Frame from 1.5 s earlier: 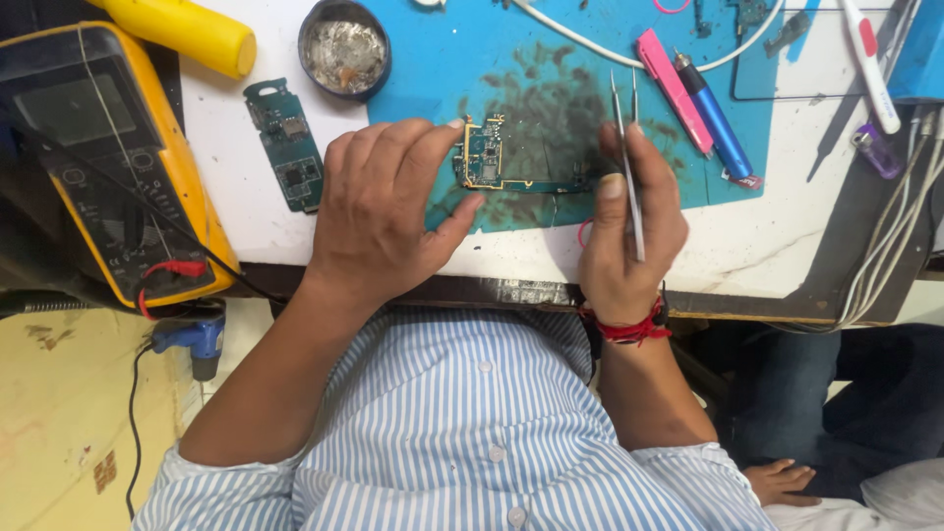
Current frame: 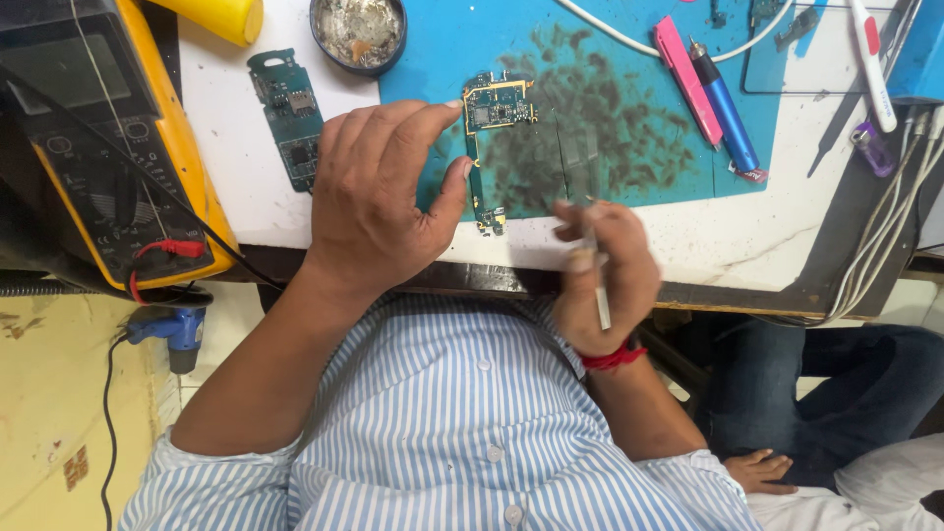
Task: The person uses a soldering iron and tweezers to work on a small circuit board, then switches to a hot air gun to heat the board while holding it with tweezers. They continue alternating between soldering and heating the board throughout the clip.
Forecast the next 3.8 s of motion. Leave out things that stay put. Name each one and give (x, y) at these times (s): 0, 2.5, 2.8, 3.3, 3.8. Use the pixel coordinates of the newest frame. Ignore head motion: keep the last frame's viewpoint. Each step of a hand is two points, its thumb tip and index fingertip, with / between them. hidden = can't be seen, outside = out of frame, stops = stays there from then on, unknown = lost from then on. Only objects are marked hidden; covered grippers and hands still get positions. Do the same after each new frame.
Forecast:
metal tweezers: (594, 265) (158, 490) (350, 179) (388, 124) (408, 129)
dark grey soldering iron: hidden hidden (699, 223) (653, 203) (620, 229)
left hand: (459, 165)/(448, 110) (268, 424)/(221, 377) (421, 177)/(404, 149) (459, 111)/(454, 102) (475, 111)/(461, 105)

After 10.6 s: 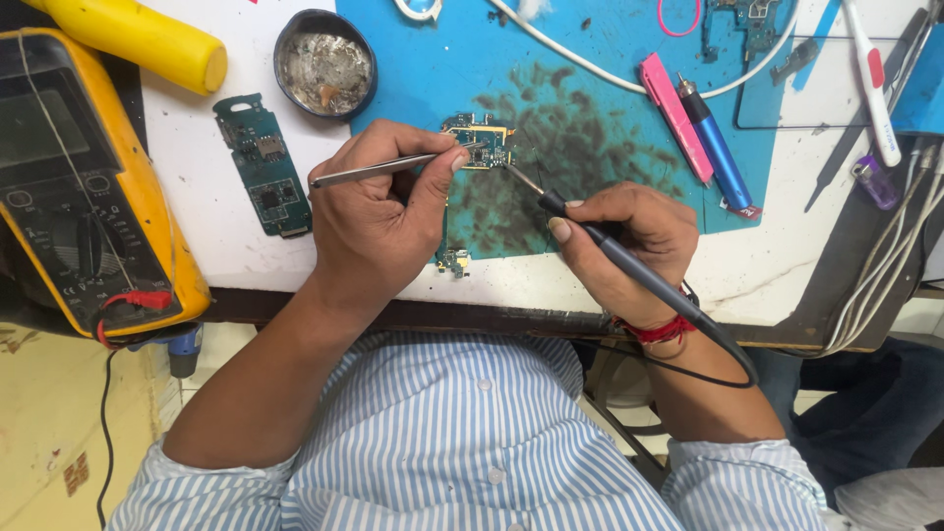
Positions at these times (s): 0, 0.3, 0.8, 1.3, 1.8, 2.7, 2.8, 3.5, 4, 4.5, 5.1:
L-shaped green circuit board with gold trim: (478, 150) (478, 150) (478, 150) (478, 150) (478, 150) (478, 150) (478, 150) (478, 150) (478, 150) (478, 150) (485, 168)
metal tweezers: (391, 167) (392, 165) (394, 166) (393, 166) (388, 169) (378, 157) (372, 170) (242, 482) (230, 517) (310, 452) (732, 346)
dark grey soldering iron: (612, 251) (607, 249) (618, 252) (617, 253) (619, 258) (650, 250) (653, 243) (440, 214) hidden hidden hidden
left hand: (458, 149)/(443, 149) (459, 149)/(443, 149) (457, 149)/(442, 149) (458, 149)/(442, 145) (456, 147)/(441, 143) (447, 140)/(427, 129) (442, 152)/(423, 137) (304, 456)/(292, 428) (295, 507)/(289, 473) (373, 441)/(368, 424) (496, 268)/(495, 195)
right hand: (559, 222)/(576, 212) (553, 225)/(572, 212) (569, 219)/(584, 211) (565, 219)/(582, 213) (567, 229)/(588, 220) (599, 213)/(617, 206) (611, 202)/(628, 202) (318, 159)/(366, 140) unknown

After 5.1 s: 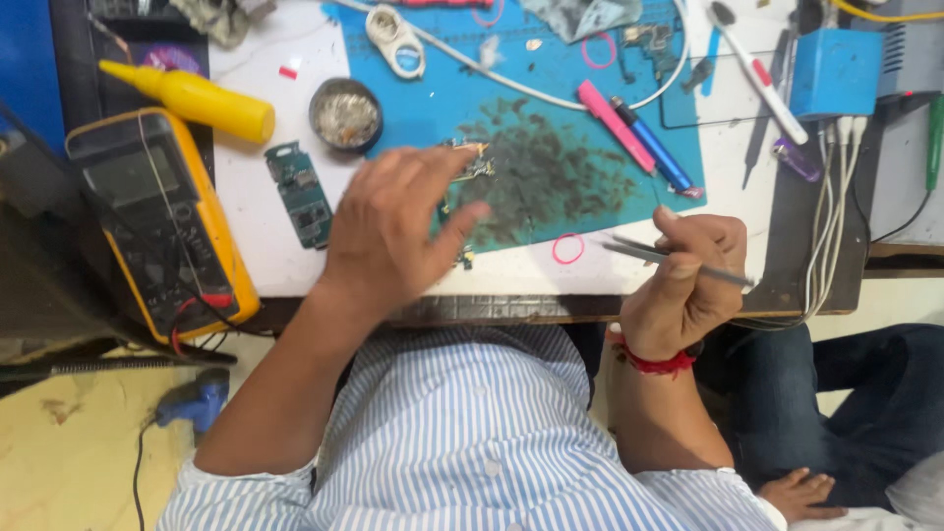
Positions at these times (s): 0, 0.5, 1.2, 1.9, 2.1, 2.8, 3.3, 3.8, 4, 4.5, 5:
L-shaped green circuit board with gold trim: (470, 170) (465, 174) (460, 175) (464, 200) stops
metal tweezers: (679, 261) (628, 216) (504, 209) (473, 320) (424, 315) (396, 320) (624, 147) (556, 159) (554, 157) (550, 163) (548, 163)
black hot air gun with yellow collar: (18, 170) (18, 170) (12, 198) (110, 213) (406, 259) (339, 274) (369, 89) (332, 24) (306, 41) (325, 46) (327, 52)
left hand: (481, 225)/(473, 161) (455, 257)/(429, 201) (80, 263)/(71, 262) (203, 276)/(131, 258) (384, 331)/(334, 293) (265, 387)/(214, 300) (452, 69)/(405, 104) outside/(384, 31) outside/(362, 36) outside/(381, 59) outside/(393, 58)
right hand: (676, 264)/(656, 220) (610, 199)/(611, 187) (470, 215)/(476, 178) (447, 314)/(444, 313) (416, 328)/(398, 318) (397, 356)/(389, 322) (587, 141)/(596, 111) (512, 153)/(524, 139) (516, 161)/(529, 148) (509, 168)/(522, 156) (508, 171)/(520, 156)

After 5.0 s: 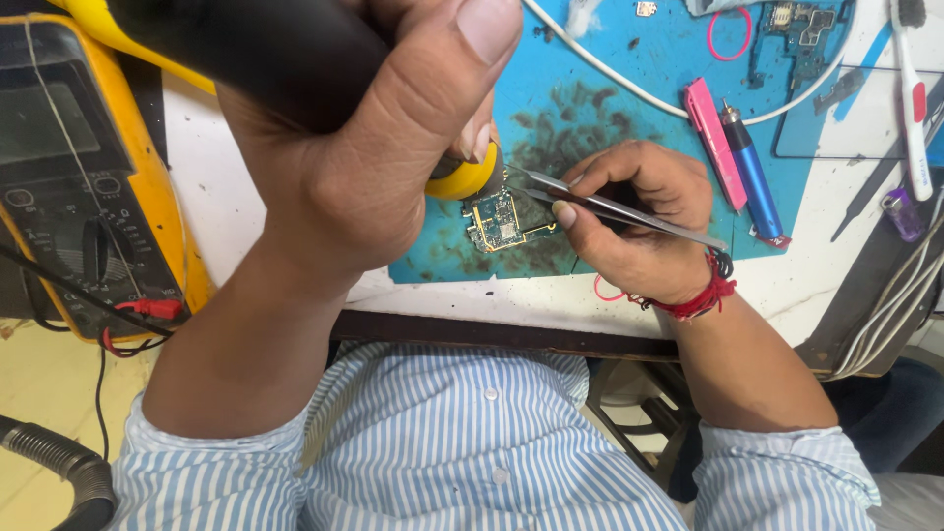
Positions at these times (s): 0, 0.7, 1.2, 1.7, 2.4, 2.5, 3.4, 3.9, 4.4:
black hot air gun with yellow collar: (354, 91) (355, 91) (353, 91) (349, 88) (347, 91) (347, 91) (346, 91) (342, 92) (333, 84)
left hand: (482, 19)/(465, 116) (470, 31)/(475, 93) (478, 14)/(472, 95) (473, 10)/(470, 102) (468, 23)/(483, 67) (470, 22)/(488, 58) (465, 26)/(482, 66) (462, 18)/(471, 74) (438, 29)/(449, 91)

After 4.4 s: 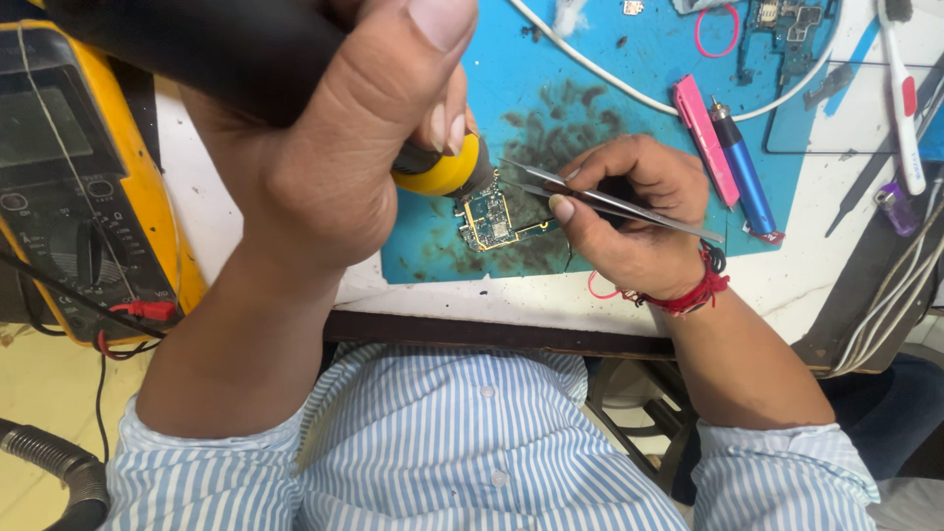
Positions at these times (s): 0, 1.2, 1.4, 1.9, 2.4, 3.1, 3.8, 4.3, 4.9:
metal tweezers: (614, 204) (622, 201) (625, 198) (629, 203) (616, 198) (581, 212) (578, 214) (580, 216) (609, 193)
black hot air gun with yellow collar: (317, 89) outside outside outside outside hidden hidden hidden hidden
round black tin of flux: hidden (337, 97) (337, 97) (337, 97) (337, 97) (456, 151) (461, 156) (461, 151) (402, 98)
left hand: (420, 33)/(432, 94) outside outside outside (372, 183)/(224, 92) (494, 221)/(412, 119) (495, 228)/(421, 121) (490, 224)/(418, 121) (439, 165)/(374, 84)
right hand: (563, 201)/(582, 187) (564, 198)/(582, 185) (566, 197)/(584, 185) (567, 198)/(586, 183) (566, 196)/(587, 169) (542, 210)/(556, 185) (537, 208)/(552, 186) (545, 213)/(559, 193) (552, 187)/(559, 176)

